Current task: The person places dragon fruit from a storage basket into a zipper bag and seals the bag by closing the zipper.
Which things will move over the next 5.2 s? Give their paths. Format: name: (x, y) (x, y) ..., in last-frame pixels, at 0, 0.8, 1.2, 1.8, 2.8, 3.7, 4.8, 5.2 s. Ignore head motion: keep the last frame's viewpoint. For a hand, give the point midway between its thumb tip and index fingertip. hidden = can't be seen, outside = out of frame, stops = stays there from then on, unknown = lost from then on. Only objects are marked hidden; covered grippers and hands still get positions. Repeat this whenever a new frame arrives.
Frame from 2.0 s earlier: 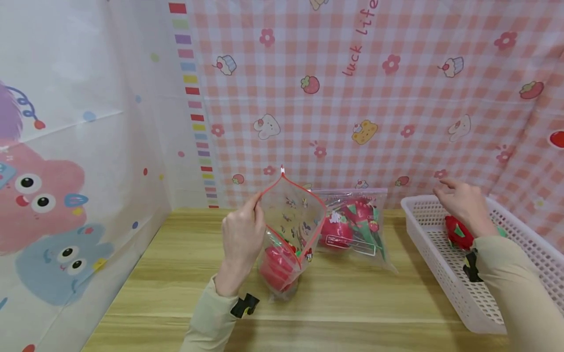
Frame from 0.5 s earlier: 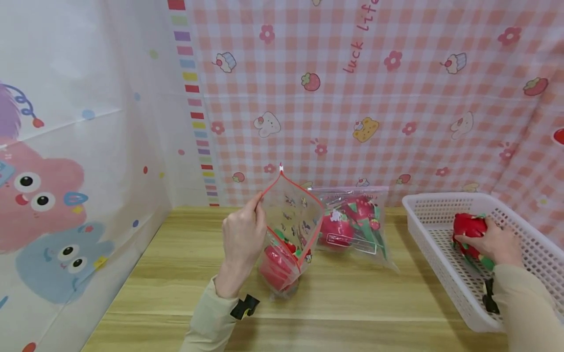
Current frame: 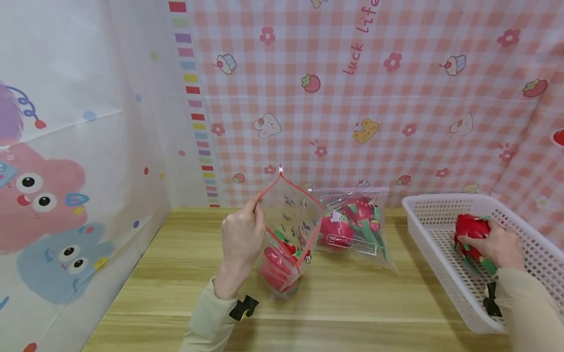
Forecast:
red dragon fruit with green tips: (475, 239) (466, 206) (449, 192) (404, 182) (327, 193) (308, 217) (295, 215) (295, 220)
clear bag with red zipper: (287, 234) (288, 234) (288, 235) (288, 234) (285, 240) (285, 250) stops
right hand: (464, 227) (454, 198) (438, 183) (396, 174) (321, 182) (300, 202) (286, 203) (286, 209)

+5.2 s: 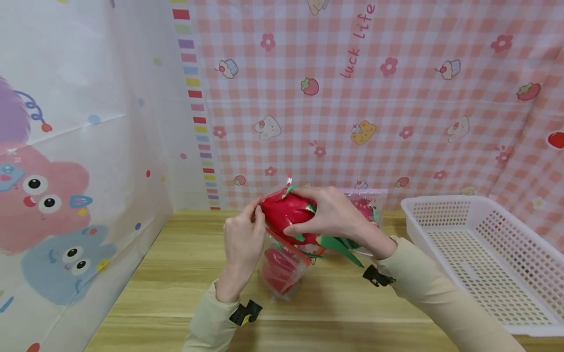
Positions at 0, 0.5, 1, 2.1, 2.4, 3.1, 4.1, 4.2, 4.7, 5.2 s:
red dragon fruit with green tips: (293, 219) (302, 220) (303, 224) (280, 222) (286, 227) (285, 230) (281, 234) (278, 234) (273, 236) (271, 239)
clear bag with red zipper: (285, 253) (284, 252) (289, 253) (288, 238) (293, 242) (295, 242) (292, 240) (290, 239) stops
red dragon fruit with green tips: (282, 270) (282, 270) (282, 270) (284, 268) (296, 276) (299, 275) (303, 274) (303, 272) (309, 260) (309, 255)
left hand: (260, 201) (261, 202) (274, 204) (257, 198) (260, 199) (260, 201) (260, 184) (257, 184) (241, 189) (234, 196)
right hand: (286, 209) (296, 208) (292, 211) (310, 199) (310, 198) (306, 195) (318, 246) (319, 242) (341, 212) (340, 199)

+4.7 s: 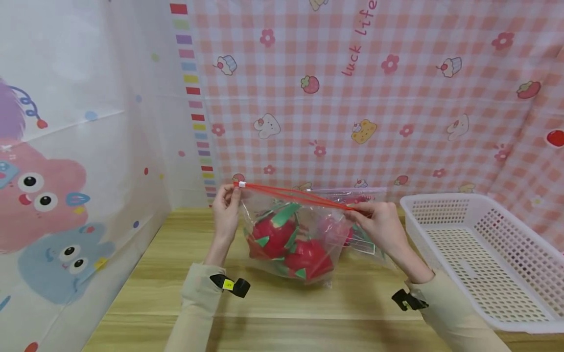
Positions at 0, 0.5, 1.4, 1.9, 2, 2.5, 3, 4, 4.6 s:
red dragon fruit with green tips: (272, 235) (270, 238) (271, 239) (272, 239) (271, 239) (269, 246) (269, 246) (268, 238) (255, 239)
clear bag with red zipper: (293, 235) (289, 234) (289, 235) (288, 235) (287, 235) (284, 242) (284, 242) (280, 235) (270, 235)
red dragon fruit with green tips: (308, 259) (308, 254) (310, 253) (310, 253) (308, 255) (300, 262) (299, 262) (308, 252) (294, 252)
left hand: (240, 187) (233, 195) (237, 197) (237, 198) (238, 198) (236, 198) (236, 198) (224, 199) (209, 198)
right hand: (341, 210) (340, 198) (340, 196) (307, 186) (285, 189) (234, 199) (239, 197) (299, 193) (321, 190)

